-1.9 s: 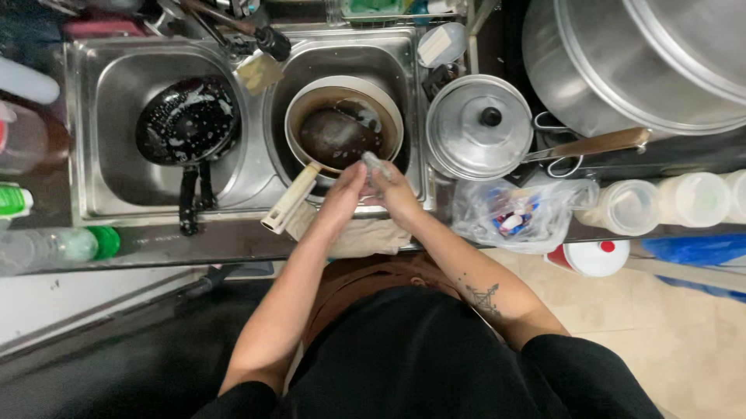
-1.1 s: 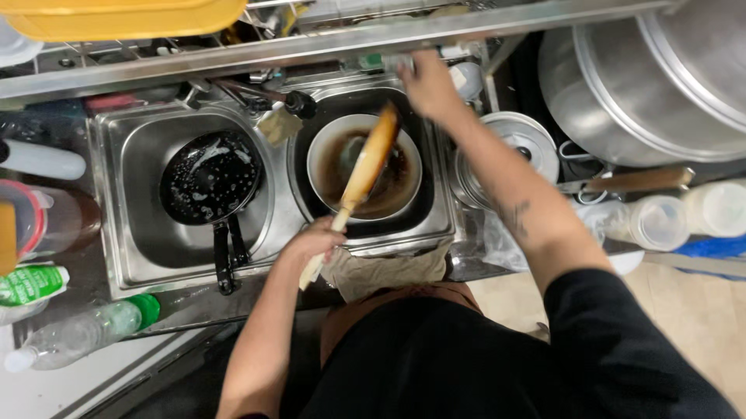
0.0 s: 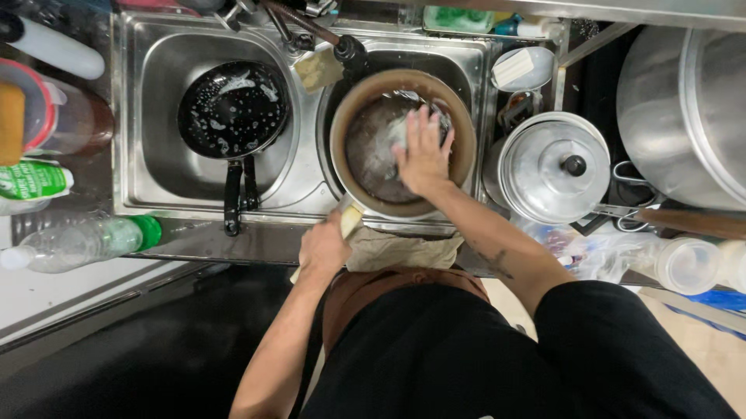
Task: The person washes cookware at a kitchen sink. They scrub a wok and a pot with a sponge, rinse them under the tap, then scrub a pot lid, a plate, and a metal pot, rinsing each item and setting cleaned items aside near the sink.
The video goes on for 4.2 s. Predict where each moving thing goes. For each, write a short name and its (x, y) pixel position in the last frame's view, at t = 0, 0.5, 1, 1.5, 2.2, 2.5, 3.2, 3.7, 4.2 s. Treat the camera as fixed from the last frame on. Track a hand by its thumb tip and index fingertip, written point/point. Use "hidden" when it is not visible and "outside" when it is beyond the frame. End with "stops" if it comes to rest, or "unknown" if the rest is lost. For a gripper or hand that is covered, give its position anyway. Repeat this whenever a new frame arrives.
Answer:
brown frying pan with cream handle: (402, 143) (369, 153) (399, 165) (409, 175) (391, 162) (418, 179) (397, 144) (386, 165) (404, 144)
gray scrubbing sponge: (420, 126) (400, 193) (359, 167) (388, 131) (384, 211) (406, 128) (405, 163) (420, 117) (443, 52)
left hand: (340, 239)/(337, 218) (303, 240)/(299, 226) (322, 249)/(320, 234) (325, 255)/(326, 237) (316, 243)/(316, 228) (331, 255)/(334, 240) (333, 255)/(336, 240) (341, 262)/(343, 246) (333, 279)/(334, 262)
right hand: (392, 142)/(412, 105) (411, 212)/(388, 193) (379, 183)/(367, 154) (378, 159)/(378, 116) (388, 239)/(385, 211) (383, 163)/(399, 124) (423, 191)/(415, 182) (414, 137)/(422, 97) (460, 56)/(435, 48)

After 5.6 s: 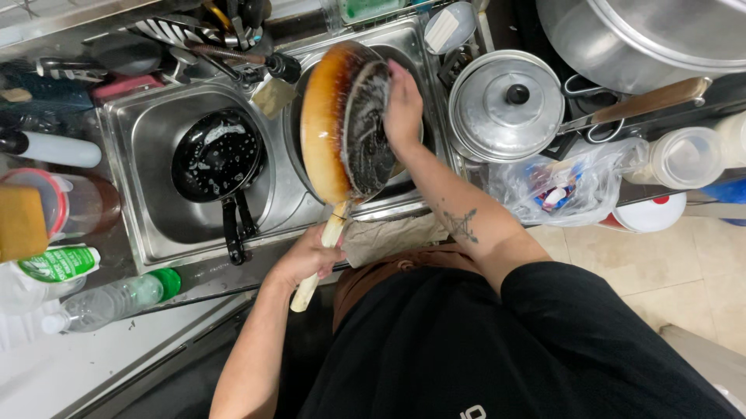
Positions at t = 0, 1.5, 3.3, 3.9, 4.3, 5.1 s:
brown frying pan with cream handle: (346, 125) (368, 103) (204, 163) (212, 153) stops
white wok with brown stains: (425, 137) (425, 137) (425, 137) (425, 137) (326, 103) (338, 116)
gray scrubbing sponge: (387, 87) (349, 186) (376, 42) hidden hidden (373, 67)
left hand: (345, 256)/(337, 244) (343, 220)/(339, 205) (217, 244)/(206, 241) (234, 217)/(214, 212) (351, 204)/(335, 191) (337, 216)/(334, 215)
right hand: (397, 68)/(390, 56) (358, 148)/(331, 158) (377, 47)/(374, 25) unknown

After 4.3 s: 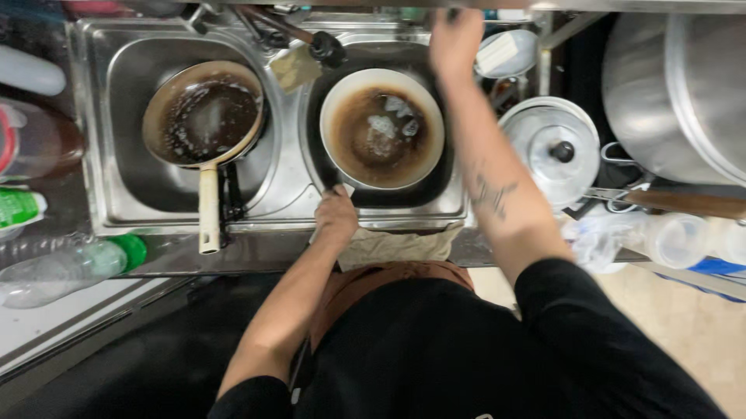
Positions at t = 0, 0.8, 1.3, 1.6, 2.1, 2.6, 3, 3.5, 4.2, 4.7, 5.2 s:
white wok with brown stains: (382, 129) (403, 158) (391, 152) (372, 146) (367, 150) (324, 163) (337, 171) (308, 169) (330, 156) (351, 166) (352, 160)
gray scrubbing sponge: hidden (421, 81) (399, 105) (388, 117) (372, 134) (371, 206) (314, 150) (290, 195) (306, 193) (382, 125) (330, 157)
left hand: (349, 206)/(335, 188) (339, 224)/(335, 220) (329, 248)/(326, 232) (328, 252)/(323, 238) (324, 255)/(318, 237) (283, 264)/(276, 248) (282, 267)/(280, 252) (264, 265)/(261, 248) (284, 254)/(279, 238) (290, 259)/(289, 240) (286, 254)/(284, 239)

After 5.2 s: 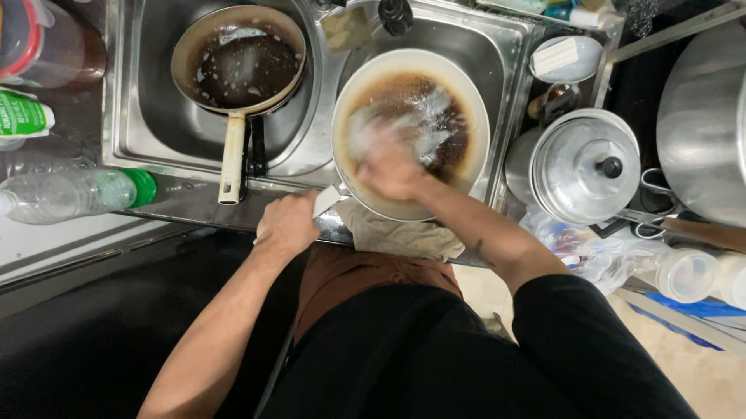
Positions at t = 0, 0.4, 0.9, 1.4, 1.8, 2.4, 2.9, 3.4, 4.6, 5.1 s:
white wok with brown stains: (410, 134) (385, 127) (383, 131) (388, 146) (389, 141) (383, 145) (376, 147) (383, 139) (456, 133) (425, 107)
gray scrubbing sponge: (367, 130) (407, 169) (383, 178) (385, 104) (357, 192) (354, 211) (316, 99) (346, 189) hidden (440, 166)
left hand: (307, 221)/(307, 205) (298, 219)/(295, 201) (287, 219)/(287, 200) (290, 227)/(292, 212) (293, 223)/(297, 209) (286, 227)/(291, 214) (272, 225)/(276, 213) (280, 210)/(282, 197) (318, 234)/(320, 217) (334, 202)/(347, 190)
right hand: (376, 153)/(377, 118) (409, 181)/(413, 162) (388, 190)/(394, 179) (391, 133)/(393, 110) (362, 212)/(354, 200) (341, 211)/(340, 195) (347, 114)/(321, 89) (334, 201)/(340, 191) (507, 83)/(478, 73) (449, 146)/(425, 123)

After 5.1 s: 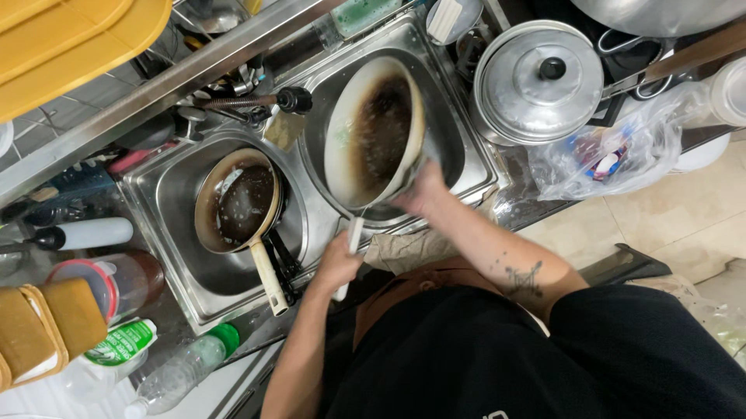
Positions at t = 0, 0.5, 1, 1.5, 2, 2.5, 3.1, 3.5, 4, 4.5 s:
white wok with brown stains: (374, 133) (378, 133) (397, 160) (382, 123) (376, 130) (368, 135) (373, 134) (351, 162) (229, 209) (230, 204)
gray scrubbing sponge: (420, 166) (404, 189) (397, 197) (391, 205) (368, 181) (367, 178) (390, 202) (443, 183) (440, 176) (414, 162)
left hand: (358, 255)/(363, 238) (362, 263)/(360, 251) (346, 301)/(343, 285) (380, 227)/(381, 222) (376, 205)/(361, 190) (359, 196)/(359, 186) (391, 152)/(398, 158) (374, 193)/(370, 204) (240, 266)/(258, 250) (227, 247)/(236, 237)
right hand: (414, 146)/(383, 144) (403, 167)/(382, 166) (423, 91)/(402, 105) (384, 183)/(370, 189) (373, 167)/(356, 179) (360, 174)/(346, 185) (394, 193)/(393, 210) (436, 159)/(429, 177) (437, 186)/(437, 166) (405, 155)/(411, 169)

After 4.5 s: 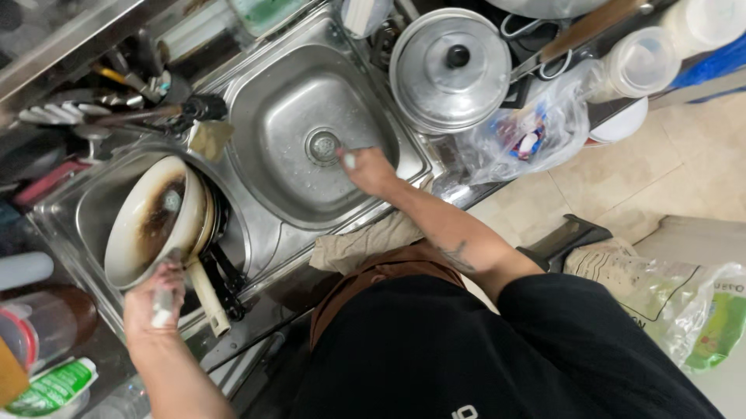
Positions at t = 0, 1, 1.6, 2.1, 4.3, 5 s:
gray scrubbing sponge: (349, 159) (440, 175) (464, 162) (402, 173) hidden (325, 168)
metal pot lid with black knob: (450, 70) (450, 70) (421, 92) (341, 142) (294, 172) (284, 166)
small metal pot with black handles: (445, 77) (439, 83) (415, 104) (340, 153) (297, 129) (297, 129)
wooden-handled metal utensil: (579, 33) (579, 33) (527, 49) (402, 87) (322, 90) (322, 90)
left hand: (159, 270)/(169, 258) (378, 40)/(381, 52) (343, 92)/(356, 107) (270, 163)/(284, 172) (285, 177)/(300, 162) (288, 162)/(304, 157)
right hand: (337, 154)/(347, 166) (449, 149)/(458, 135) (475, 128)/(480, 105) (396, 155)/(398, 137) unknown

